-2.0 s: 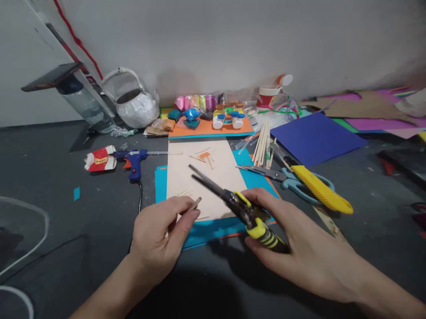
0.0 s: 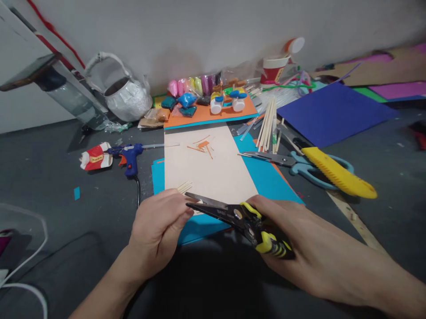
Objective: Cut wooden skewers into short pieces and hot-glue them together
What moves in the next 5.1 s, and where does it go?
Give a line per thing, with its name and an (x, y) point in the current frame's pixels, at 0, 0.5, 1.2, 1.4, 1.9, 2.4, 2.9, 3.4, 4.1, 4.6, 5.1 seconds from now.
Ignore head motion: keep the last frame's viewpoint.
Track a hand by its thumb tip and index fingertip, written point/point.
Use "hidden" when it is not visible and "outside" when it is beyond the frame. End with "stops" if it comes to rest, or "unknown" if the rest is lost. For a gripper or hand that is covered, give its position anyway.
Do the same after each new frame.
black and yellow snips: (246, 222) (245, 209) (245, 218) (248, 213) (245, 222) (243, 217) (247, 224) (245, 222) (243, 224) (245, 220) (243, 217)
left hand: (189, 206)/(196, 220) (187, 205)/(204, 208) (187, 208)/(203, 215) (185, 205)/(201, 208) (188, 203)/(194, 218) (187, 201)/(196, 206) (190, 207)/(193, 221) (189, 207)/(201, 218) (186, 204)/(195, 215) (187, 205)/(198, 210) (187, 206)/(200, 210)
right hand: (269, 245)/(252, 229) (260, 233)/(248, 221) (267, 236)/(252, 223) (255, 234)/(246, 221) (268, 244)/(258, 237) (257, 239)/(248, 227) (266, 239)/(260, 234) (266, 244)/(251, 231) (261, 246)/(252, 237) (257, 244)/(249, 232) (257, 240)/(252, 235)

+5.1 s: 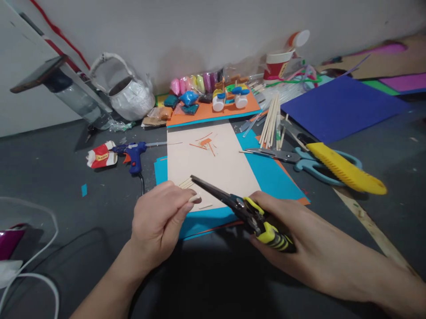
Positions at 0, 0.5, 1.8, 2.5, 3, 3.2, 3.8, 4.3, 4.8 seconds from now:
black and yellow snips: (246, 213) (247, 218) (246, 215) (247, 213) (247, 223) (247, 211) (247, 218) (249, 222) (249, 227)
wooden skewer: (190, 201) (191, 204) (190, 205) (191, 205) (192, 206) (190, 202) (189, 204) (191, 213) (184, 219)
left hand: (189, 200)/(202, 204) (190, 206)/(194, 218) (186, 207)/(199, 218) (188, 206)/(204, 212) (190, 207)/(198, 221) (189, 204)/(205, 210) (185, 201)/(197, 212) (190, 206)/(199, 230) (193, 211)/(192, 242)
right hand: (259, 236)/(255, 230) (267, 241)/(249, 219) (259, 238)/(254, 233) (259, 235)/(255, 230) (267, 243)/(259, 237) (258, 233)/(254, 226) (263, 238)/(252, 222) (267, 238)/(259, 230) (267, 247)/(259, 237)

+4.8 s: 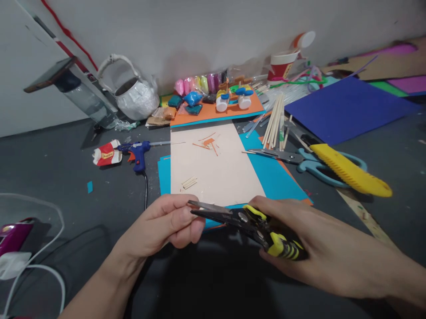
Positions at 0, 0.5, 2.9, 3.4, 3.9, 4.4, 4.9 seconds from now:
black and yellow snips: (252, 225) (256, 190) hidden hidden hidden hidden hidden
wooden skewer: (188, 215) (181, 225) hidden (284, 106) (274, 113) (306, 81) (316, 74)
left hand: (197, 208)/(195, 238) (195, 196)/(197, 213) unknown
right hand: (269, 246)/(261, 236) (256, 209)/(262, 199) unknown

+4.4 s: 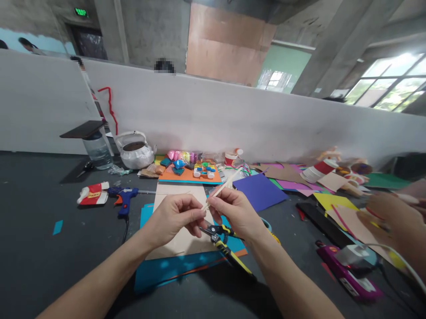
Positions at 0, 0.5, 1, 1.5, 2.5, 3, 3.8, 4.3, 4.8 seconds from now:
black and yellow snips: (222, 244) (222, 244) (222, 244) (222, 244) (222, 244) (220, 241) (230, 224) (224, 226) (223, 228)
wooden skewer: (220, 189) (221, 189) (221, 190) (221, 190) (213, 194) (217, 181) (218, 183) (218, 193) (218, 196)
left hand: (208, 212)/(204, 217) (208, 218)/(203, 223) (205, 217)/(202, 224) (204, 211)/(205, 221) (210, 209)/(206, 221) (207, 204)/(201, 215) (203, 207)/(199, 220) (206, 214)/(202, 227) (207, 216)/(202, 230)
right hand: (207, 198)/(212, 208) (206, 201)/(211, 210) (206, 200)/(211, 210) (206, 200)/(210, 210) (201, 201)/(204, 210) (234, 269)/(222, 234) (239, 244)/(221, 210) (234, 246)/(214, 217) (231, 247)/(212, 221)

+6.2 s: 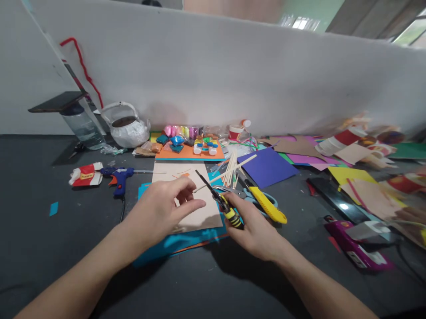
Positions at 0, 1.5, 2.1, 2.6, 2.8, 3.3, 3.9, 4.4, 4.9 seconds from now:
black and yellow snips: (223, 204) (218, 210) stops
left hand: (205, 198)/(194, 199) (199, 195)/(200, 202) (198, 192)/(199, 209) (197, 194)/(199, 200) (197, 193)/(198, 205) (201, 194)/(201, 208) (199, 190)/(199, 206) (197, 192)/(197, 203) (198, 192)/(196, 208)
right hand: (227, 223)/(215, 202) (222, 229)/(212, 216) (220, 229)/(209, 212) (217, 227)/(210, 218) (218, 228)/(211, 218) (218, 229)/(213, 222) (215, 228)/(208, 213) (217, 226)/(211, 218) (216, 227)/(212, 220)

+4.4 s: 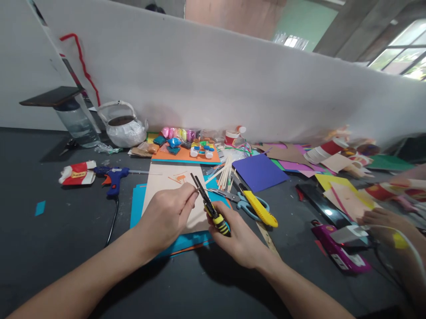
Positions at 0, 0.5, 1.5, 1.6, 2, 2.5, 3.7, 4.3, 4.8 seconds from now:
black and yellow snips: (212, 211) (212, 214) (211, 210) (211, 209) (213, 212) (212, 210) (221, 217) (236, 214) (236, 214)
wooden skewer: (215, 177) (214, 178) (211, 176) (211, 176) (213, 179) (212, 176) (209, 179) (211, 207) (212, 194)
left hand: (194, 194)/(194, 205) (195, 194)/(193, 210) (193, 194)/(193, 206) (193, 194)/(192, 207) (197, 193)/(194, 211) (195, 193)/(191, 211) (193, 190)/(195, 194) (199, 212)/(195, 221) (188, 193)/(189, 201)
right hand: (212, 229)/(206, 220) (211, 229)/(208, 223) (213, 227)/(209, 220) (212, 227)/(207, 218) (213, 228)/(209, 222) (209, 226)/(206, 215) (221, 210)/(222, 204) (202, 220)/(201, 210) (204, 201)/(204, 191)

